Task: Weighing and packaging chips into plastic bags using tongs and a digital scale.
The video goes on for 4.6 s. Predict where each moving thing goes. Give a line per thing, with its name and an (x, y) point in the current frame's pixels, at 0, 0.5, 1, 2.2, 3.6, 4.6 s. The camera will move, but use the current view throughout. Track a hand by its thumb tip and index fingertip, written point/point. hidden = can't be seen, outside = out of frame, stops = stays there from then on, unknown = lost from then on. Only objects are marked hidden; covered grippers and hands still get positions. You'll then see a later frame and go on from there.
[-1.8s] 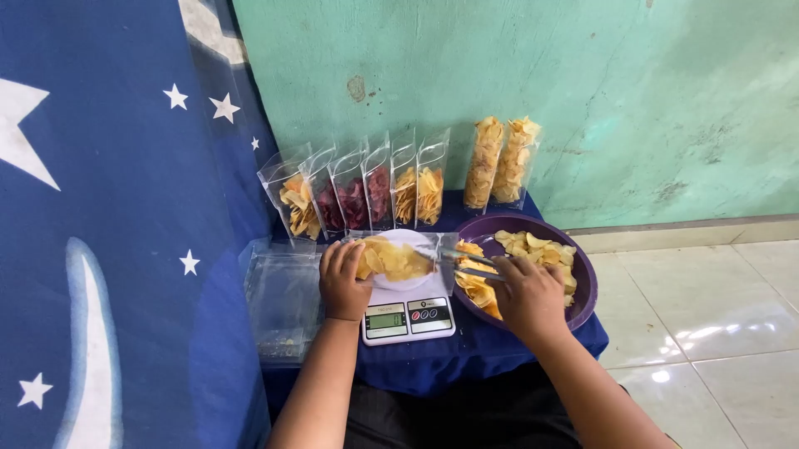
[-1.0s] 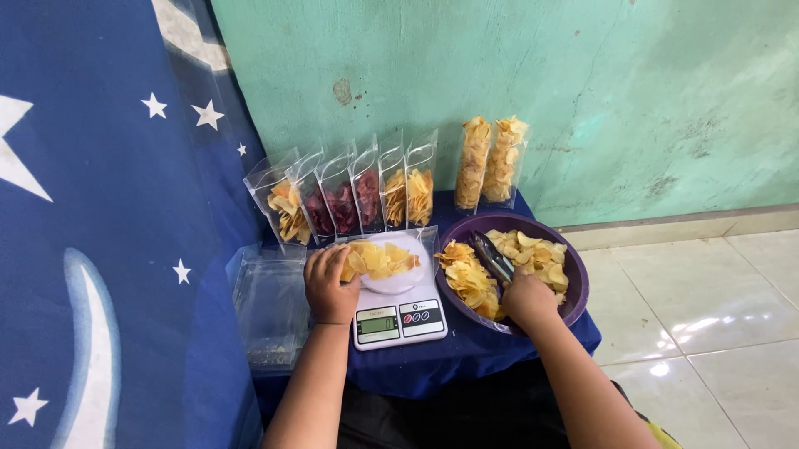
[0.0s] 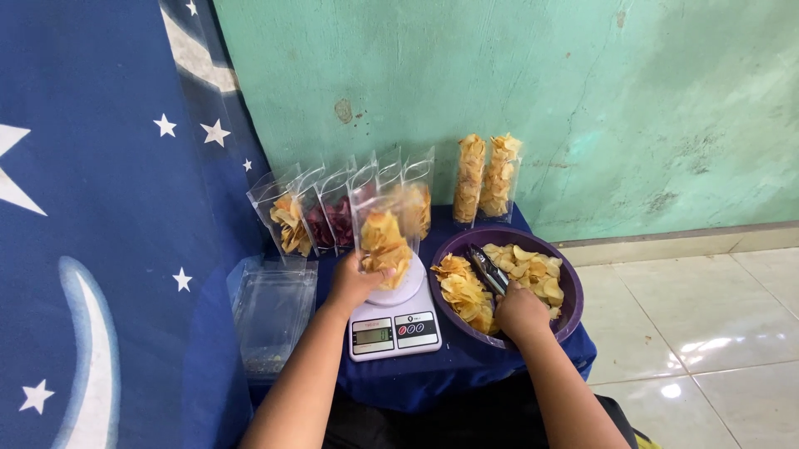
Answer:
left hand: (398, 274)/(384, 253) (386, 282)/(348, 240) (341, 269)/(337, 268) (337, 268)/(335, 273) (353, 275)/(332, 263) (398, 274)/(367, 241)

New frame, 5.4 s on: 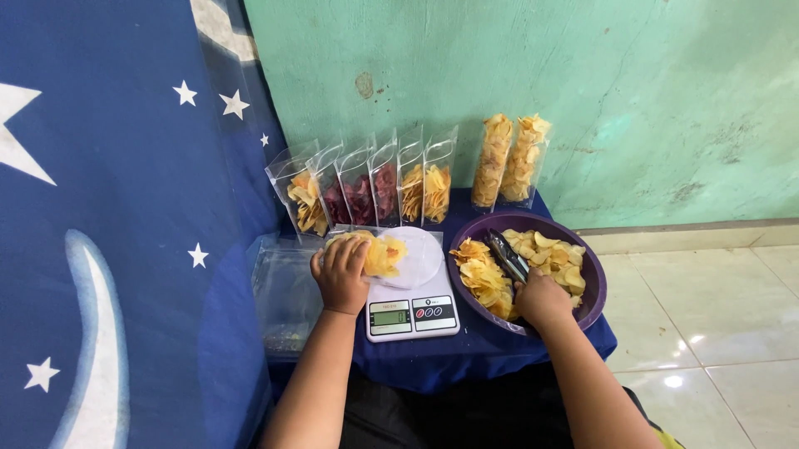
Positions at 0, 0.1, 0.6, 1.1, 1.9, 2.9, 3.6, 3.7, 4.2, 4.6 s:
clear pouch of yellow chips: (385, 254) (385, 255) (383, 258) (385, 258) (385, 256) (385, 254) (385, 254) (385, 254) (384, 252) (397, 224)
metal tongs: (508, 257) (508, 257) (488, 264) (448, 265) (482, 262) (545, 274) (538, 262) (532, 257) (513, 258) (512, 259)
left hand: (359, 254)/(369, 242) (360, 256)/(370, 243) (360, 257)/(366, 243) (363, 258)/(371, 246) (359, 258)/(366, 243) (357, 261)/(365, 244) (358, 261)/(367, 245) (358, 261)/(366, 245) (359, 256)/(363, 241) (420, 250)/(397, 234)
right hand: (515, 283)/(532, 281) (515, 282)/(531, 280) (525, 283)/(516, 260) (489, 279)/(473, 264) (525, 284)/(513, 268) (569, 301)/(571, 276) (558, 284)/(564, 269) (546, 280)/(555, 266) (521, 285)/(535, 284) (521, 286)/(536, 286)

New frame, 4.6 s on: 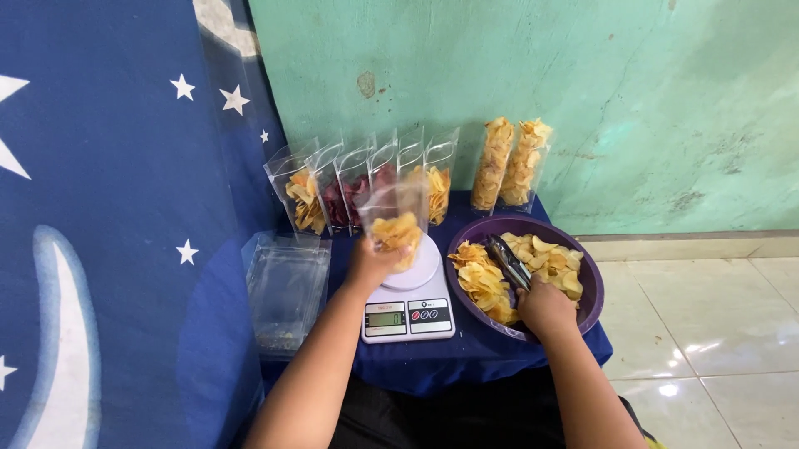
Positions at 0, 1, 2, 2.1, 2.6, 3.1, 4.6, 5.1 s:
clear pouch of yellow chips: (395, 224) (400, 231) (400, 231) (400, 231) (400, 231) (400, 224) (380, 256) (383, 255)
metal tongs: (509, 263) (509, 264) (511, 264) (511, 264) (510, 263) (509, 264) (432, 270) (445, 268)
left hand: (417, 251)/(395, 234) (337, 244)/(344, 249) (339, 243)/(347, 250) (339, 243)/(347, 250) (370, 254)/(363, 246) (407, 256)/(387, 240) (359, 263)/(363, 243) (353, 259)/(354, 240)
right hand: (517, 290)/(532, 290) (517, 290)/(532, 290) (517, 289)/(532, 288) (517, 291)/(532, 289) (517, 289)/(532, 288) (517, 289)/(531, 290) (472, 288)/(466, 274) (489, 281)/(481, 269)

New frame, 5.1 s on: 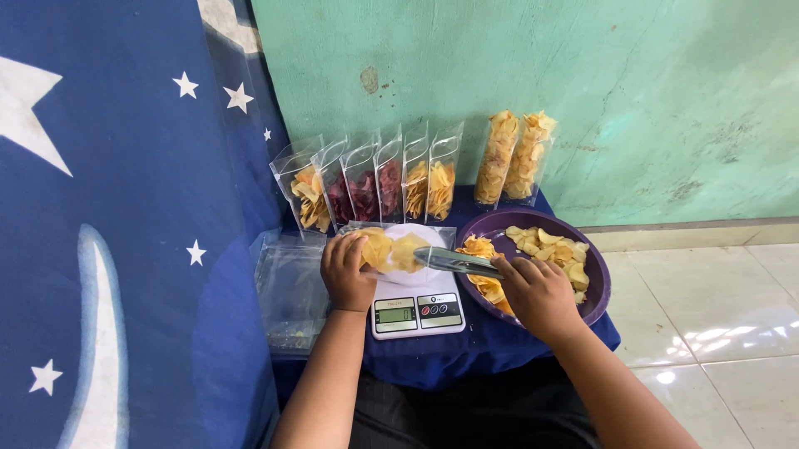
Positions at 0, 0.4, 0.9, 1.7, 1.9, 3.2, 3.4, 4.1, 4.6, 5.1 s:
metal tongs: (459, 262) (477, 258) (461, 265) (481, 261) (482, 263) (479, 265) (478, 267) (481, 263) (486, 260) (491, 256)
right hand: (505, 274)/(496, 262) (521, 271)/(510, 257) (505, 280)/(497, 268) (527, 279)/(519, 264) (528, 278)/(518, 263) (522, 279)/(511, 266) (523, 280)/(513, 265) (523, 281)/(517, 266) (526, 284)/(522, 269) (531, 279)/(528, 263)

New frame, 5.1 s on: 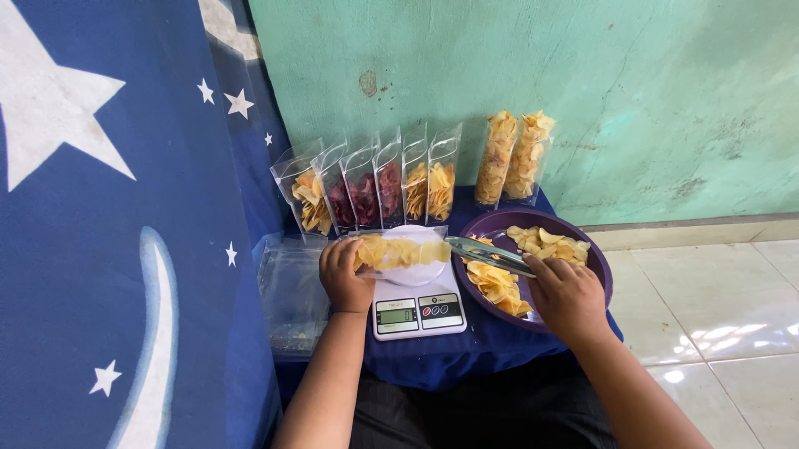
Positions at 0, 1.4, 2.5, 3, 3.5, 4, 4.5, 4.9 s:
clear pouch of yellow chips: (395, 252) (393, 251) (392, 249) (392, 250) (393, 250) (393, 249) (393, 239) (413, 217)
metal tongs: (489, 256) (507, 264) (493, 262) (537, 250) (534, 264) (528, 254) (520, 253) (520, 253)
left hand: (366, 258)/(361, 241) (366, 255)/(360, 242) (367, 254)/(360, 241) (365, 255)/(360, 242) (364, 257)/(361, 242) (364, 257)/(361, 241) (376, 253)/(370, 232) (429, 248)/(413, 230)
right hand: (530, 278)/(527, 262) (537, 290)/(539, 268) (505, 295)/(518, 274) (540, 277)/(559, 271) (540, 285)/(555, 280) (536, 276)/(548, 275) (529, 276)/(542, 282) (531, 277)/(543, 282)

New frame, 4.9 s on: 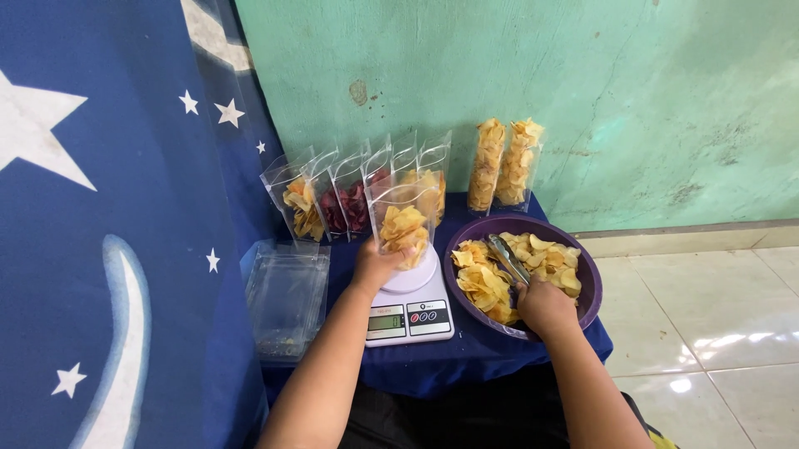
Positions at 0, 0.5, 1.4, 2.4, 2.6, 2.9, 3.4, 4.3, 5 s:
clear pouch of yellow chips: (402, 224) (403, 231) (402, 231) (443, 185) (455, 185) (456, 182) (458, 185) (452, 190) (452, 190)
left hand: (417, 256)/(401, 238) (386, 248)/(364, 227) (339, 254)/(342, 261) (433, 209)/(430, 212) (445, 205)/(442, 207) (444, 205)/(446, 210) (453, 212)/(441, 205) (323, 268)/(292, 245) (289, 267)/(287, 251)

